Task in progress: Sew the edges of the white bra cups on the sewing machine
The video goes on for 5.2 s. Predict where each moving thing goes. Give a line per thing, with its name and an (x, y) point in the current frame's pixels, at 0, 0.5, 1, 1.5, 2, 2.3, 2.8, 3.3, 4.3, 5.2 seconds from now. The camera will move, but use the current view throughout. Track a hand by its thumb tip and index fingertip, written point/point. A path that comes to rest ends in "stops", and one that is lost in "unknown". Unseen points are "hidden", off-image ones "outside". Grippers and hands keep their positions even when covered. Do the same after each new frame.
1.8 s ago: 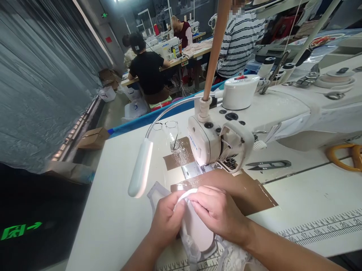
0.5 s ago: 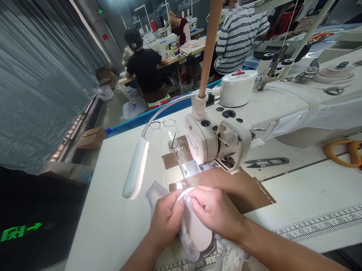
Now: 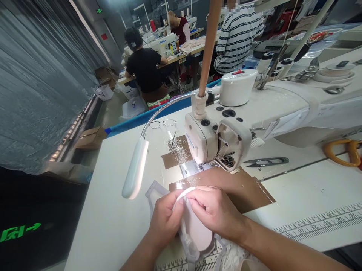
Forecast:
left hand: (184, 199)/(194, 196) (184, 197)/(193, 195) (185, 196)/(191, 195) (183, 195)/(186, 205) (185, 196)/(188, 204) (185, 197)/(189, 204) (184, 196)/(190, 199) (184, 196)/(190, 199) (184, 198)/(191, 202) (186, 196)/(192, 197)
right hand: (195, 197)/(206, 209) (200, 196)/(207, 208) (200, 195)/(205, 210) (196, 196)/(198, 210) (196, 196)/(195, 209) (195, 196)/(201, 210) (196, 197)/(205, 210) (196, 196)/(201, 210) (196, 197)/(193, 208) (199, 197)/(210, 210)

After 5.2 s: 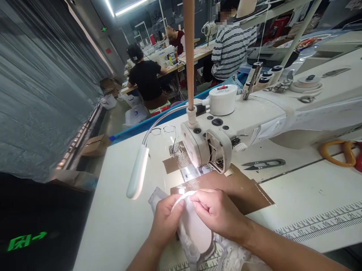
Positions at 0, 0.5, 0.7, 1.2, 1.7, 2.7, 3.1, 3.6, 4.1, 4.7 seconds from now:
white lace bra: (207, 244) (207, 245) (207, 244) (206, 245) (209, 244) (213, 251) (219, 251) (219, 253) (213, 247) (210, 239)
left hand: (186, 199)/(192, 200) (185, 200)/(192, 200) (185, 200)/(192, 200) (185, 199)/(192, 201) (181, 200)/(186, 190) (175, 209)/(177, 199) (191, 207)/(198, 214) (198, 214)/(198, 227) (181, 205)/(186, 216) (175, 194)/(179, 204)
right hand: (198, 200)/(208, 212) (197, 199)/(203, 212) (199, 199)/(209, 210) (197, 198)/(201, 210) (200, 196)/(212, 208) (198, 195)/(203, 204) outside outside (189, 194)/(194, 202) (189, 193)/(190, 199)

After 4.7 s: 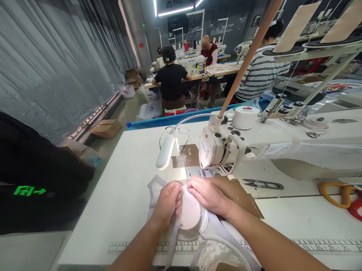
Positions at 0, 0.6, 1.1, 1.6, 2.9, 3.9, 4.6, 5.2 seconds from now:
left hand: (180, 183)/(182, 192) (181, 184)/(181, 192) (181, 185)/(182, 193) (185, 184)/(183, 194) (193, 180)/(191, 193) (192, 188)/(198, 183) (190, 196)/(189, 206) (185, 197)/(183, 205)
right hand: (192, 187)/(191, 192) (192, 187)/(191, 191) (191, 188)/(193, 195) (189, 187)/(190, 194) (201, 189)/(201, 198) (203, 188)/(203, 195) stops

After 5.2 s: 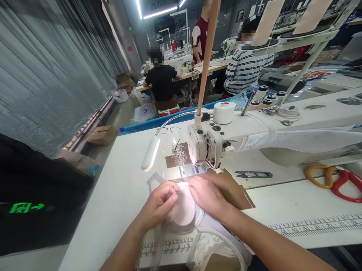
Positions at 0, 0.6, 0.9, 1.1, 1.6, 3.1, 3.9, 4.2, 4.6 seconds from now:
black thread snips: (253, 175) (253, 175) (253, 175) (253, 175) (253, 175) (253, 175) (253, 175) (239, 173) (244, 178)
left hand: (176, 195)/(175, 204) (173, 199)/(171, 204) (182, 211)/(188, 214) (183, 209)/(189, 209) (180, 193)/(180, 201) (177, 191)/(179, 196) (185, 187)/(184, 196) (183, 194)/(186, 201) (183, 196)/(186, 203)
right hand: (195, 185)/(194, 192) (194, 185)/(193, 190) (194, 186)/(192, 190) (194, 186)/(192, 190) (195, 186)/(192, 190) (196, 195)/(198, 202) (208, 203)/(199, 194) (253, 179)/(239, 172) (251, 179)/(248, 185)

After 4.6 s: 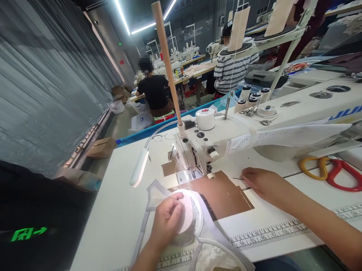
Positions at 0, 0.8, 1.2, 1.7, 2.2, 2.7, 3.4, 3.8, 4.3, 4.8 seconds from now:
white lace bra: (199, 232) (194, 231) (194, 231) (194, 231) (194, 231) (195, 231) (194, 246) (197, 237) (200, 243) (198, 228)
black thread snips: (240, 178) (186, 194) (185, 195) (184, 195) (184, 194) (184, 193) (240, 178) stops
left hand: (180, 205)/(184, 212) (180, 206)/(184, 211) (180, 206)/(184, 211) (179, 206)/(184, 213) (180, 205)/(184, 212) (180, 205)/(183, 213) (180, 205)/(183, 209) (176, 203)/(179, 200) (175, 204)/(182, 195) (172, 191)/(174, 201)
right hand: (246, 180)/(245, 185) (192, 200)/(191, 201) (189, 202)/(193, 205) (191, 198)/(192, 204) (194, 196)/(192, 204) (192, 196)/(191, 204) (187, 213)/(186, 217) (208, 207)/(212, 218) (290, 189)/(291, 203) outside

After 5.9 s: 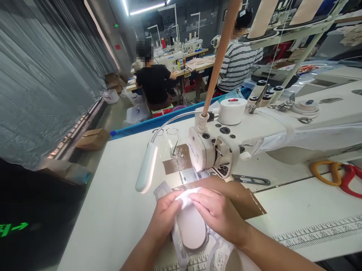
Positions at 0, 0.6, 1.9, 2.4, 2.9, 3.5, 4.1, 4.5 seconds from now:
left hand: (185, 198)/(192, 194) (187, 198)/(192, 192) (183, 196)/(192, 198) (183, 196)/(191, 199) (184, 196)/(192, 199) (185, 196)/(192, 198) (184, 197)/(190, 199) (182, 203)/(186, 199)
right hand: (199, 200)/(189, 201) (199, 199)/(192, 205) (199, 199)/(197, 209) (199, 199)/(195, 209) (202, 199)/(204, 212) (201, 198)/(206, 212) (204, 195)/(209, 208) (199, 193)/(204, 202)

